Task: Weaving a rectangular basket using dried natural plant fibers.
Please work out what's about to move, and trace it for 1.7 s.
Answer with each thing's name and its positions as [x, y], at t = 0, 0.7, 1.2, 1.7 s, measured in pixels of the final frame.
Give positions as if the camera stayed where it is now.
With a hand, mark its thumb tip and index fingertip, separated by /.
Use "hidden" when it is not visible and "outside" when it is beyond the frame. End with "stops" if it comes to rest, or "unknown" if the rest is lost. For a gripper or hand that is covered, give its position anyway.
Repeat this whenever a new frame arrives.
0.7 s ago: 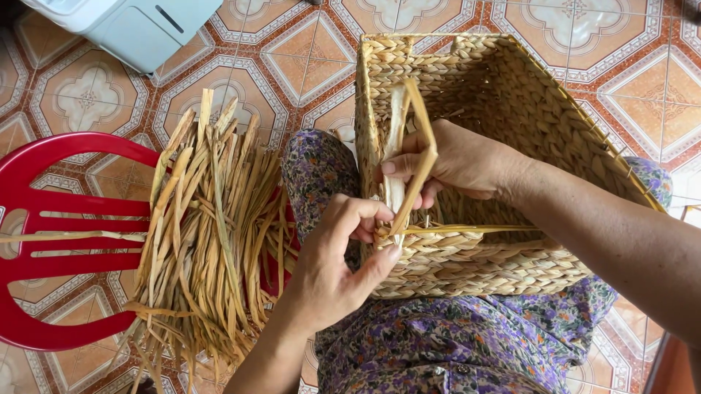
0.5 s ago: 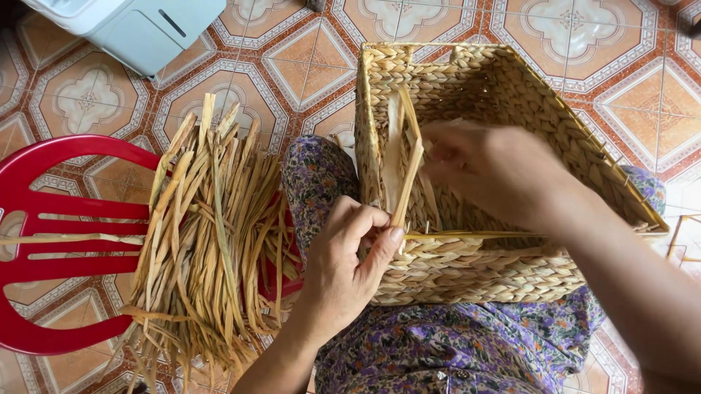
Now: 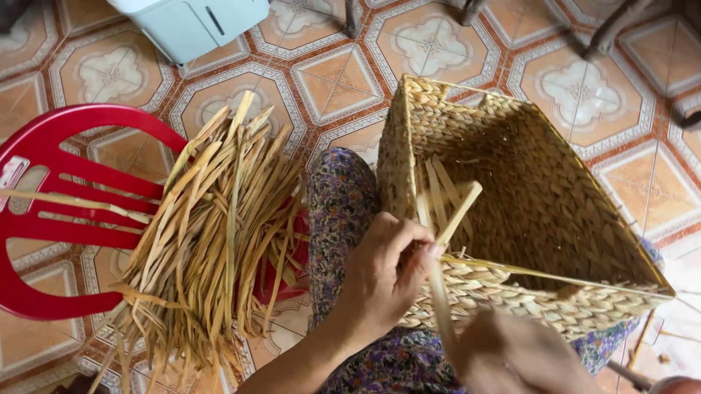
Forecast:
dried plant fiber strand: [438, 287] [498, 304] [560, 216] [517, 153]
rectangular woven basket: [509, 213] [464, 199] [501, 216] [538, 231]
left hand: [434, 247]/[426, 246] [434, 241]/[425, 237] [467, 275]/[450, 254] [453, 263]/[442, 260]
right hand: [460, 349]/[467, 348] [552, 356]/[548, 362] [634, 194]/[667, 173] unknown

